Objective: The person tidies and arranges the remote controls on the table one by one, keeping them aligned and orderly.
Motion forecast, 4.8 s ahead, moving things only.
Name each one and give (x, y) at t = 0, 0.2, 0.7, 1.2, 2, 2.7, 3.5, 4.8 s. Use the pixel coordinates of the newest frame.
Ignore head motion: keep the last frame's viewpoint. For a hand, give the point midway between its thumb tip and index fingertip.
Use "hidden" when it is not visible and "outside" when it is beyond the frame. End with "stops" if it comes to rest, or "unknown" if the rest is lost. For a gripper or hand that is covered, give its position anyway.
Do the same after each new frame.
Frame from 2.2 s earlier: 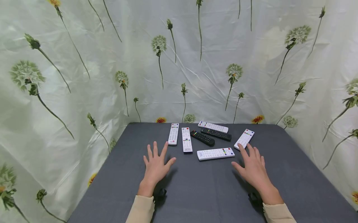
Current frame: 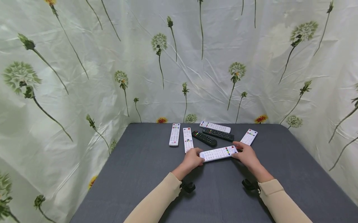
white remote control: (218, 154) (219, 154) (215, 150) (209, 151) (176, 151) (156, 151) (145, 158) (142, 160)
left hand: (202, 157) (203, 159) (204, 160) (198, 161) (173, 150) (153, 149) (141, 157) (139, 159)
right hand: (232, 150) (231, 149) (226, 143) (217, 143) (184, 142) (160, 151) (149, 160) (147, 163)

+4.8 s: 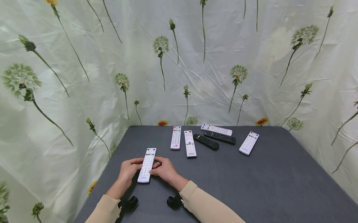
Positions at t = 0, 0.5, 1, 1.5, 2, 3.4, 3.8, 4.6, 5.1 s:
left hand: (140, 163) (140, 164) (140, 163) (140, 163) (141, 155) (169, 144) (169, 146) (168, 145) (167, 147)
right hand: (149, 166) (149, 166) (149, 167) (149, 167) (156, 157) (178, 143) (178, 143) (177, 143) (175, 143)

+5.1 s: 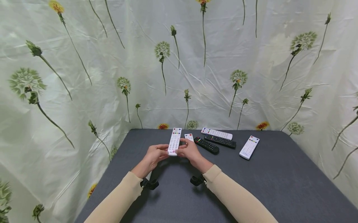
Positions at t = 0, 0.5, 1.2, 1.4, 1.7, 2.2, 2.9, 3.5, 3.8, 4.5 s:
white remote with pink logo: (175, 141) (173, 145) (166, 158) (165, 161) (163, 164) (162, 168) stops
left hand: (167, 150) (164, 155) (158, 169) (157, 171) (156, 170) (155, 174) (153, 177) (153, 177) (152, 177) (156, 160)
right hand: (176, 146) (174, 150) (168, 163) (167, 166) (165, 169) (163, 172) (163, 174) (162, 174) (162, 175) (167, 162)

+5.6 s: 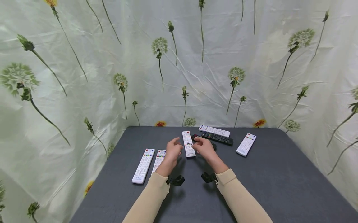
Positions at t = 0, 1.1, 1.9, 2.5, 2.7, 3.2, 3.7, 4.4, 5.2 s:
white remote with dark center button: (189, 144) (189, 144) (188, 143) (188, 142) (187, 144) (185, 150) (182, 158) (177, 166) (177, 170)
left hand: (179, 143) (184, 151) (183, 152) (182, 151) (180, 154) (177, 160) (174, 168) (167, 176) (167, 178)
right hand: (191, 143) (192, 152) (189, 152) (188, 150) (187, 151) (184, 157) (181, 165) (176, 173) (176, 175)

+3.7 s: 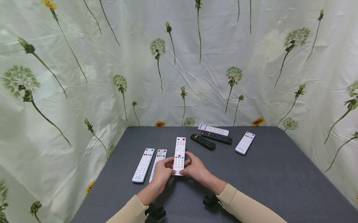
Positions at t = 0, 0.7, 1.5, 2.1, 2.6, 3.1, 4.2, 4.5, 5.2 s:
white remote with dark center button: (180, 156) (174, 164) (174, 166) (174, 168) (177, 162) stops
left hand: (173, 167) (167, 175) (166, 176) (166, 176) (166, 173) (178, 154) (202, 149) stops
right hand: (180, 164) (176, 171) (175, 174) (175, 175) (179, 167) (188, 148) (210, 138) (209, 141) (209, 145)

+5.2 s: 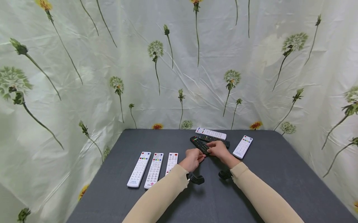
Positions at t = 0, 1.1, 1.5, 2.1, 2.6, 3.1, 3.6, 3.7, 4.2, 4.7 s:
short black remote control: (200, 146) (199, 141) (197, 144) (193, 151) (190, 159) (188, 166) (187, 169) stops
left hand: (201, 153) (198, 151) (194, 154) (189, 161) (185, 170) (184, 175) (184, 179) stops
right hand: (206, 149) (204, 147) (201, 150) (196, 158) (193, 167) (191, 173) stops

